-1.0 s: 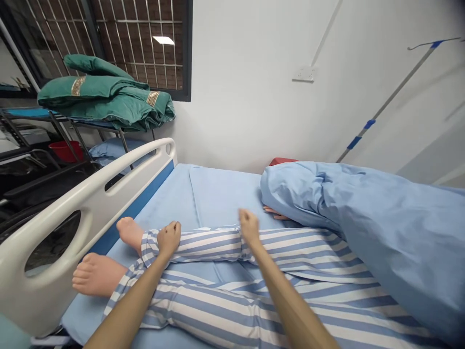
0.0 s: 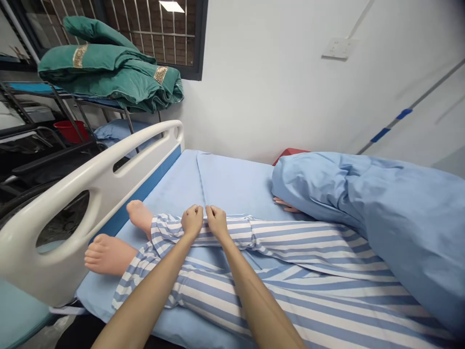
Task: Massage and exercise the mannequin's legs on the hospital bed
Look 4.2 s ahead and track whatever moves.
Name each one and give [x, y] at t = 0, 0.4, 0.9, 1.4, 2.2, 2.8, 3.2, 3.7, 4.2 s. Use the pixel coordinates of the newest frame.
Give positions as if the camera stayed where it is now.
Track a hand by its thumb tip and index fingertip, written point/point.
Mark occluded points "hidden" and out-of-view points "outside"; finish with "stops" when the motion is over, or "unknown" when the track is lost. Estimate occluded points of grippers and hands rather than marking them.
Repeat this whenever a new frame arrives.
left hand: [200, 206]/[200, 215] [216, 204]/[217, 213] [231, 202]/[230, 212] [244, 202]/[242, 210] [267, 209]/[265, 218] [286, 210]/[284, 219] [303, 208]/[305, 219] [327, 213]/[327, 223] [326, 215]/[327, 227]
right hand: [207, 205]/[210, 217] [222, 199]/[221, 208] [238, 202]/[236, 212] [250, 204]/[248, 215] [274, 201]/[273, 213] [301, 204]/[302, 217] [319, 204]/[310, 214] [337, 210]/[322, 216] [329, 207]/[321, 216]

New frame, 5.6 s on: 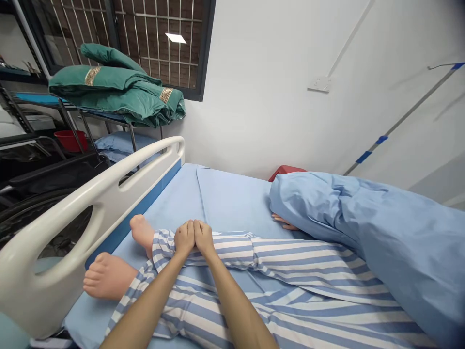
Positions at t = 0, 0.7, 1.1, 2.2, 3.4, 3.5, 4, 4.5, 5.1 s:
left hand: [190, 224]/[194, 231] [199, 223]/[202, 233] [214, 219]/[215, 230] [238, 226]/[238, 237] [270, 226]/[271, 238] [271, 228]/[272, 239] [291, 227]/[293, 237] [306, 226]/[308, 236] [317, 230]/[319, 239]
right hand: [193, 223]/[192, 235] [203, 221]/[204, 234] [220, 220]/[215, 230] [243, 222]/[243, 233] [277, 220]/[278, 232] [280, 222]/[282, 235] [300, 223]/[298, 233] [317, 225]/[313, 237] [329, 228]/[316, 233]

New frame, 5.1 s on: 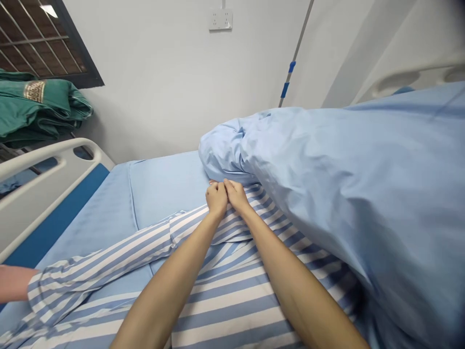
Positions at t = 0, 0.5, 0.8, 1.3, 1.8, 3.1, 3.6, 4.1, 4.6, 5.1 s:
left hand: [219, 184]/[222, 193] [226, 187]/[229, 196] [200, 202]/[196, 214] [64, 253]/[60, 270] [78, 250]/[76, 263] [23, 325]/[37, 337] [58, 318]/[60, 337] [90, 312]/[92, 330] [100, 307]/[107, 323] [111, 304]/[108, 327]
right hand: [223, 179]/[218, 188] [243, 172]/[243, 185] [238, 175]/[238, 186] [233, 185]/[234, 192] [152, 235]/[159, 244] [37, 321]/[36, 344] [57, 323]/[57, 348] [75, 313]/[75, 342] [109, 298]/[106, 324] [131, 305]/[133, 331]

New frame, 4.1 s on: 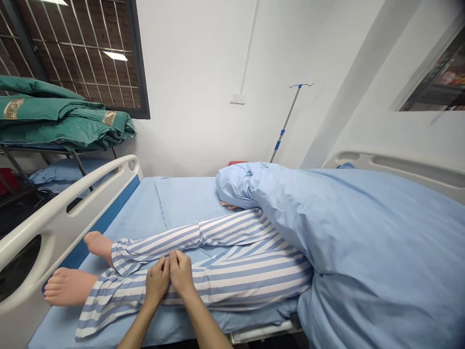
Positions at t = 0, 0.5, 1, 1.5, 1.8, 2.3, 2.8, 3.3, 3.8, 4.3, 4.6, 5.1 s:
left hand: [168, 260]/[167, 271] [180, 254]/[180, 265] [184, 254]/[180, 267] [204, 257]/[199, 269] [220, 255]/[220, 266] [243, 243]/[242, 256] [247, 250]/[247, 261] [257, 251]/[258, 260] [270, 246]/[271, 257] [274, 244]/[277, 256] [279, 248]/[286, 256] [226, 243]/[228, 256]
right hand: [172, 251]/[171, 266] [185, 249]/[183, 263] [196, 256]/[195, 270] [215, 255]/[212, 268] [224, 252]/[222, 265] [246, 247]/[239, 255] [254, 249]/[250, 259] [264, 246]/[260, 257] [278, 244]/[274, 255] [283, 244]/[280, 254] [289, 244]/[286, 254] [285, 248]/[285, 257]

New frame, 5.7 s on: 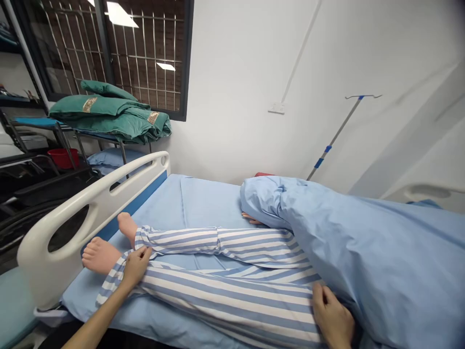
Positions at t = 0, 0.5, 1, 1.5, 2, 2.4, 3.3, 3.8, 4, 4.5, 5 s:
left hand: [154, 249]/[147, 260] [150, 247]/[154, 254] [151, 243]/[152, 253] [158, 247]/[160, 256] [170, 245]/[170, 257] [179, 251]/[177, 262] [203, 250]/[200, 263] [212, 258]/[211, 270] [216, 259]/[214, 271] [229, 266]/[230, 278] [239, 262]/[238, 276]
right hand: [314, 286]/[315, 297] [214, 252]/[218, 267] [153, 247]/[147, 260] [161, 245]/[155, 257] [176, 245]/[168, 257] [183, 253]/[177, 264] [208, 255]/[200, 265] [218, 256]/[212, 268] [222, 263]/[213, 272] [238, 260]/[234, 274] [246, 268]/[239, 279]

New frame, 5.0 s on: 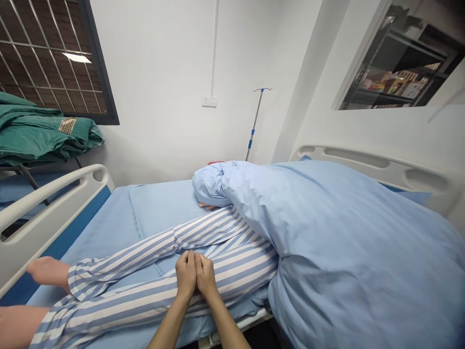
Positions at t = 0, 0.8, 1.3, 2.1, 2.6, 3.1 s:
left hand: [191, 252]/[192, 264] [208, 249]/[209, 261] [216, 245]/[216, 257] [235, 242]/[237, 253] [244, 241]/[245, 253] [249, 243]/[251, 254]
right hand: [196, 254]/[193, 267] [212, 248]/[209, 259] [221, 247]/[219, 259] [241, 240]/[239, 251] [252, 239]/[248, 249] [256, 238]/[252, 246]

